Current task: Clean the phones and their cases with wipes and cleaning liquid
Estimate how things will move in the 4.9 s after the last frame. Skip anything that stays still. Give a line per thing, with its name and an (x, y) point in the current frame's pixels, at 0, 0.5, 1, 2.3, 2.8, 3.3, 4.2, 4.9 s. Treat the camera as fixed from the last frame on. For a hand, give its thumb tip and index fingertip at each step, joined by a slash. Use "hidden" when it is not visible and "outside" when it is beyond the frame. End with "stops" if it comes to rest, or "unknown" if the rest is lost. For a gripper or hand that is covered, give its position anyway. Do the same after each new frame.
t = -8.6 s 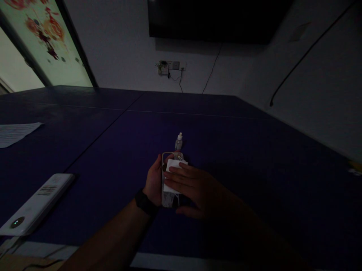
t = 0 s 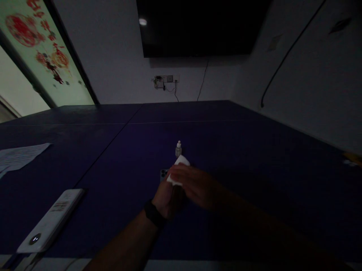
patterned phone case: hidden (183, 185) (206, 179) hidden hidden (200, 195) (206, 195) (204, 192)
white wipe: (179, 169) (180, 191) (197, 161) (195, 199) (192, 206) (223, 196) (217, 157) (212, 158)
right hand: (183, 186)/(168, 178) (184, 200)/(171, 191) (198, 164)/(189, 168) (207, 222)/(187, 207) (200, 221)/(183, 211) (228, 196)/(206, 186) (220, 152)/(214, 155) (215, 153)/(210, 155)

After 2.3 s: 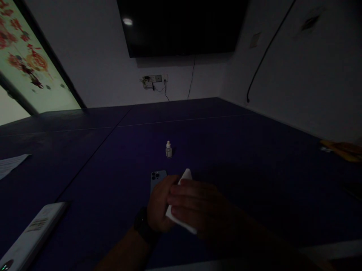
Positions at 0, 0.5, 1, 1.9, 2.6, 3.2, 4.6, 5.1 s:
patterned phone case: hidden hidden (183, 199) (196, 196) (191, 193) stops
white wipe: (181, 203) (178, 211) (209, 196) (207, 155) (203, 156) (201, 158) hidden (201, 160)
right hand: (192, 227)/(172, 213) (186, 226)/(169, 217) (214, 196)/(193, 188) (209, 149)/(205, 153) (205, 151)/(201, 153) (202, 153)/(199, 156) unknown

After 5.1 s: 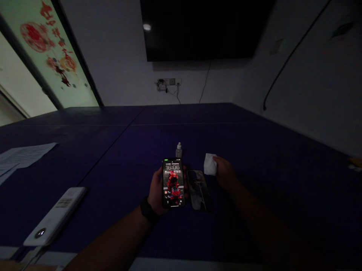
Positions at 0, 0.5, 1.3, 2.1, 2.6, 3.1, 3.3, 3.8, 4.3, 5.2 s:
white wipe: (210, 164) (203, 165) (188, 168) (183, 165) (188, 167) (189, 170) (177, 208) (169, 209) (174, 209) (188, 180)
blue smartphone: (173, 183) (175, 184) (186, 194) (186, 199) (183, 195) (181, 193) (176, 187) (172, 184) (171, 184) (177, 188)
left hand: (166, 166)/(185, 168) (166, 166)/(185, 168) (174, 173)/(195, 183) (177, 176)/(199, 190) (174, 174)/(196, 184) (173, 172)/(193, 182) (171, 170)/(187, 177) (166, 169)/(183, 172) (166, 169)/(184, 174) (171, 172)/(191, 176)

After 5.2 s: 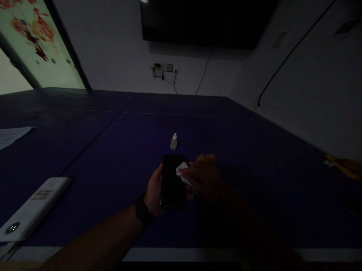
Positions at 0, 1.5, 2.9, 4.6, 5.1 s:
white wipe: (183, 172) (171, 201) (174, 187) (175, 176) (171, 177)
blue smartphone: (174, 182) (172, 180) (175, 191) (173, 180) (173, 181)
left hand: (165, 163)/(186, 167) (166, 162)/(182, 174) (180, 168)/(188, 173) (171, 165)/(181, 169) unknown
right hand: (184, 174)/(179, 174) (174, 200)/(173, 201) (175, 194)/(170, 191) (178, 182)/(171, 179) (171, 188)/(163, 187)

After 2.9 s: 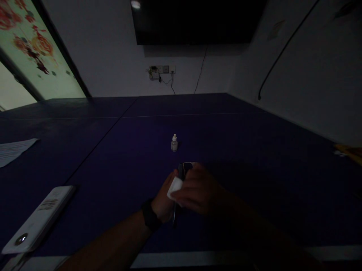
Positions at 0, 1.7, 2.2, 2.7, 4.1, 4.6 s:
white wipe: (175, 189) (176, 178) (172, 179) (179, 173) (178, 164) (174, 182)
blue smartphone: (178, 193) (175, 182) (175, 183) (176, 184) (176, 180) (174, 177)
left hand: (180, 170)/(190, 174) (172, 167)/(182, 170) unknown
right hand: (177, 196)/(172, 193) (180, 184)/(172, 182) (172, 191)/(164, 190) (185, 182)/(174, 177) (180, 184)/(170, 178) (182, 195)/(170, 191)

